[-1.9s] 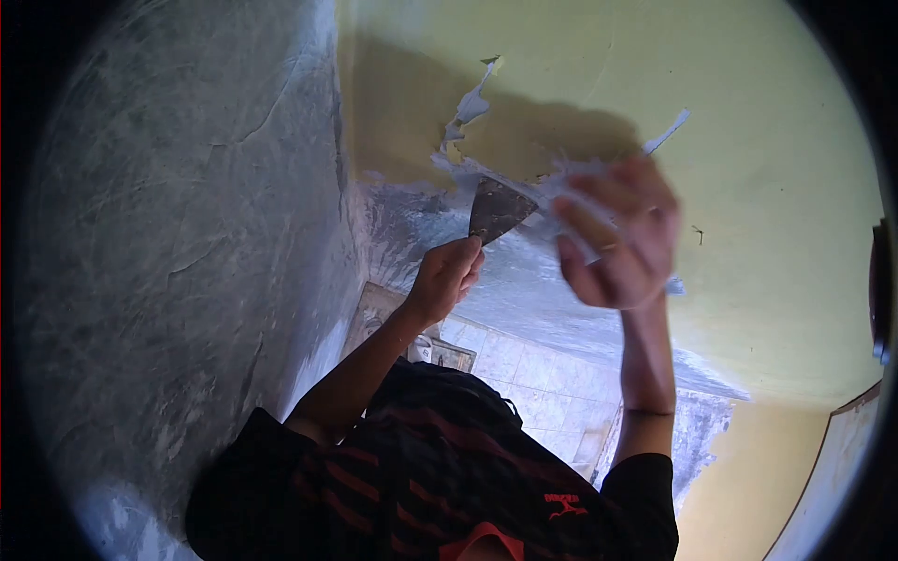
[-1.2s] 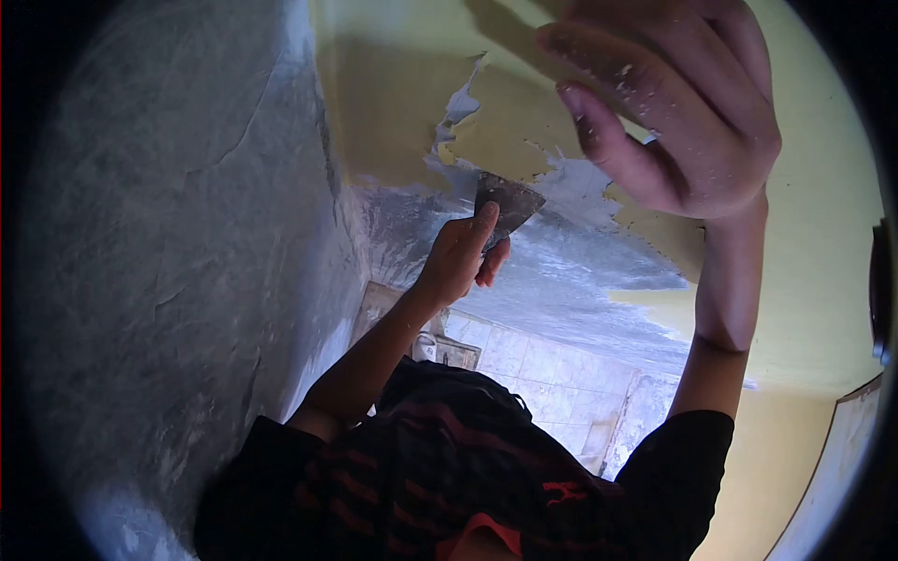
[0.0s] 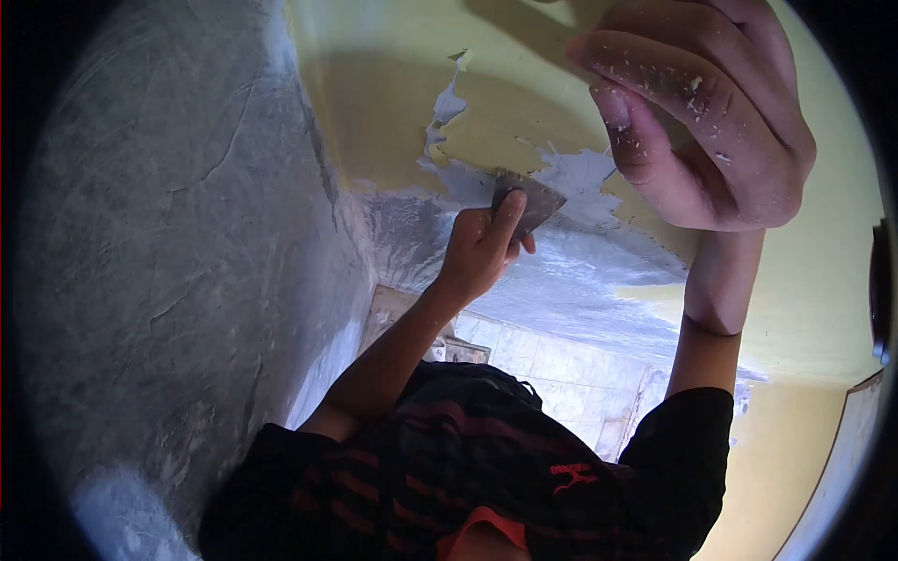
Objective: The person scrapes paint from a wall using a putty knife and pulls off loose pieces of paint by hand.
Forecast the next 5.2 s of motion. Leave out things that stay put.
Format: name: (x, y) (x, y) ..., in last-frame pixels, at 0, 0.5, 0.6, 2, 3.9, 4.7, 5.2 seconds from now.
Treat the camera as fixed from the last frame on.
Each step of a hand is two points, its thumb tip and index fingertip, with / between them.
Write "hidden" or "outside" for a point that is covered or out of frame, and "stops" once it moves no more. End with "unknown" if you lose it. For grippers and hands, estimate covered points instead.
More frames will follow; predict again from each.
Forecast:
metal putty knife with wooden handle: (529, 206) (524, 214) (516, 200) (509, 218) (540, 227) (534, 223) (542, 223)
left hand: (513, 197)/(521, 255) (513, 200)/(521, 257) (506, 190)/(515, 247) (487, 198)/(506, 256) (529, 197)/(539, 252) (526, 200)/(535, 253) (526, 198)/(537, 260)
right hand: (574, 76)/(587, 40) (575, 89)/(596, 46) (592, 89)/(614, 51) (567, 110)/(583, 74) (588, 86)/(605, 51) (629, 206)/(638, 192) (614, 215)/(632, 181)

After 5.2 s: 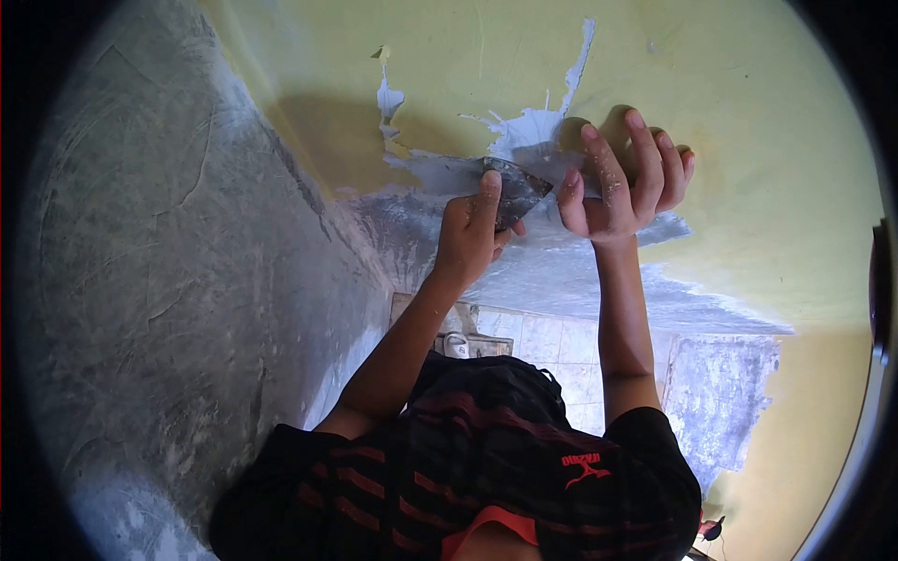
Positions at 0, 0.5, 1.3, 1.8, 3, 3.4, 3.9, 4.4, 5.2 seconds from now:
metal putty knife with wooden handle: (512, 195) (515, 192) (515, 192) (521, 187) (518, 178) (516, 188) (513, 190) (517, 190) (520, 180)
left hand: (489, 173)/(515, 233) (490, 170)/(517, 229) (490, 167)/(521, 228) (493, 159)/(522, 220) (494, 163)/(524, 219) (494, 174)/(523, 215) (494, 176)/(522, 218) (497, 177)/(524, 218) (501, 171)/(530, 210)
right hand: (574, 169)/(584, 132) (576, 169)/(581, 133) (578, 171)/(581, 136) (579, 172)/(580, 136) (579, 174)/(580, 138) (580, 172)/(579, 139) (578, 170)/(585, 139) (580, 175)/(581, 143) (580, 183)/(586, 150)

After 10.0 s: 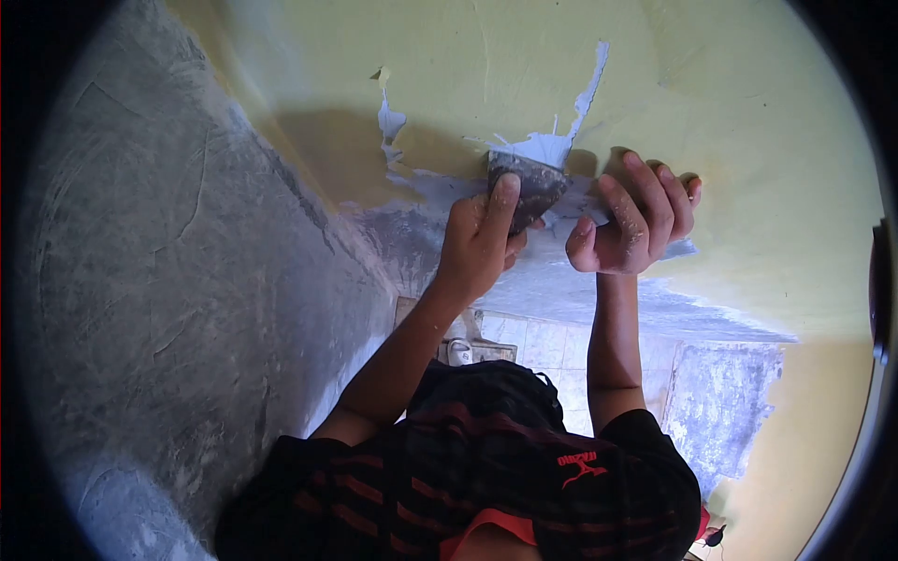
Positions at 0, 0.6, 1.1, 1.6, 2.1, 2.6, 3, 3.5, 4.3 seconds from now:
metal putty knife with wooden handle: (526, 191) (525, 185) (524, 184) (525, 180) (501, 202) (507, 207) stops
left hand: (505, 179)/(533, 232) (501, 173)/(534, 222) (503, 166)/(535, 213) (502, 164)/(535, 202) (483, 182)/(514, 228) (491, 192)/(513, 237) (489, 193)/(518, 239) (493, 201)/(526, 245) (494, 198)/(528, 243)
right hand: (589, 215)/(598, 183) (586, 215)/(596, 182) (588, 212)/(600, 180) (589, 212)/(598, 180) (588, 225)/(593, 189) (591, 242)/(591, 211) (645, 228)/(654, 193) (638, 234)/(649, 199) (640, 242)/(654, 205)

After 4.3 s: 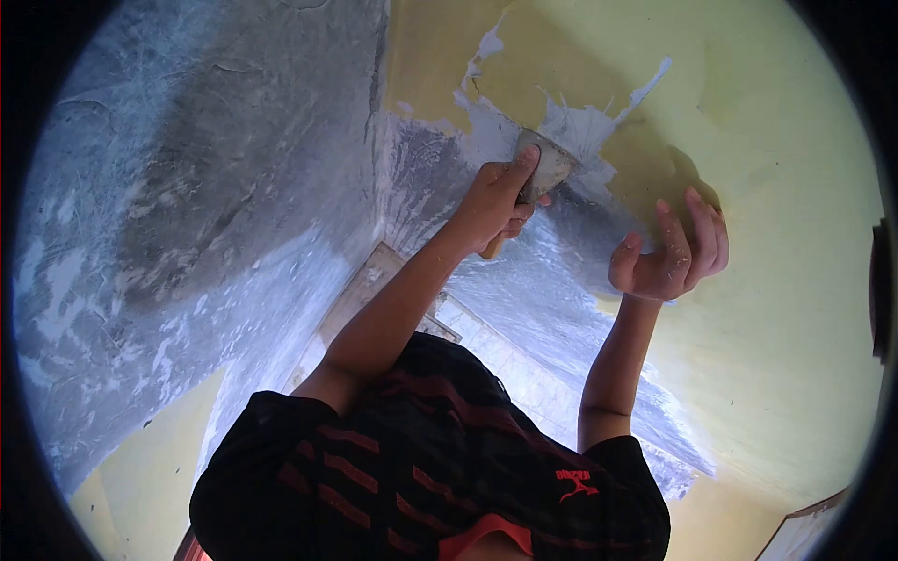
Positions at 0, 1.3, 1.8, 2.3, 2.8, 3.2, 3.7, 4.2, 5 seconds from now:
metal putty knife with wooden handle: (542, 168) (535, 165) (522, 148) (467, 138) (488, 89) (428, 134) (479, 89) (494, 66) (465, 122)
left hand: (533, 148)/(539, 205) (522, 142)/(531, 201) (509, 126)/(521, 183) (455, 118)/(475, 163) (477, 65)/(488, 113) (420, 109)/(431, 155) (476, 64)/(481, 117) (475, 41)/(489, 96) (451, 119)/(473, 153)
right hand: (637, 228)/(661, 203) (633, 226)/(658, 201) (633, 228)/(657, 202) (631, 230)/(654, 205) (631, 230)/(652, 206) (633, 233)/(653, 209) (633, 233)/(652, 209) (539, 115)/(524, 98) (545, 116)/(538, 101)

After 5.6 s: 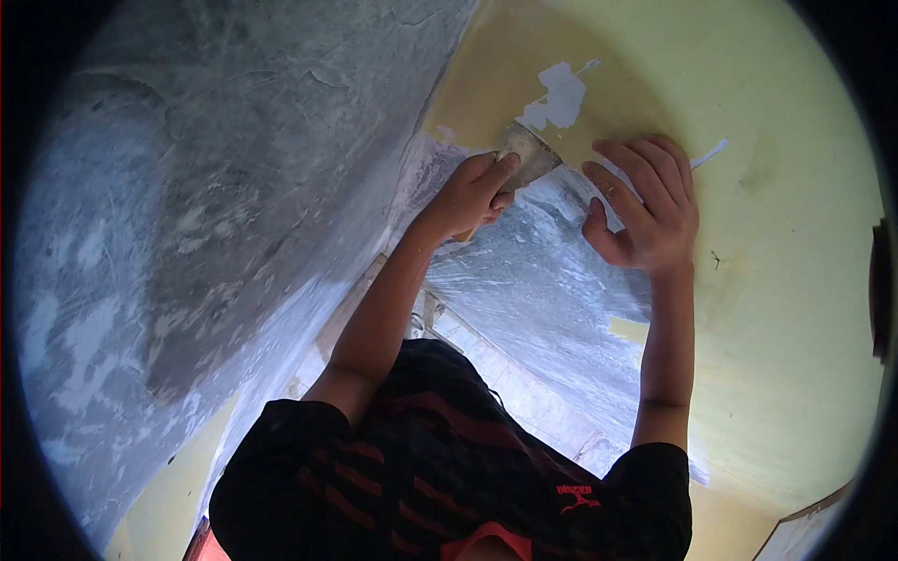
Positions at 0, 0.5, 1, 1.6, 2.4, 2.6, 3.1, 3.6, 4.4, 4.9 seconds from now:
metal putty knife with wooden handle: (526, 158) (521, 161) (545, 150) (534, 173) (597, 232) (604, 233) (599, 227) (587, 225) (580, 220) (572, 217)
left hand: (513, 159)/(515, 188) (512, 164)/(504, 191) (536, 149)/(522, 182) (528, 170)/(535, 203) (565, 230)/(548, 191) (601, 267)/(595, 203) (614, 277)/(595, 201) (598, 262)/(589, 197) (593, 264)/(580, 196) (587, 262)/(571, 192)
right hand: (608, 194)/(600, 172) (610, 195)/(602, 173) (610, 203)/(603, 180) (610, 209)/(605, 181) (598, 284)/(606, 263) (605, 277)/(614, 250) (602, 266)/(601, 254) (593, 261)/(593, 254) (587, 257)/(585, 252) (579, 252)/(577, 240)

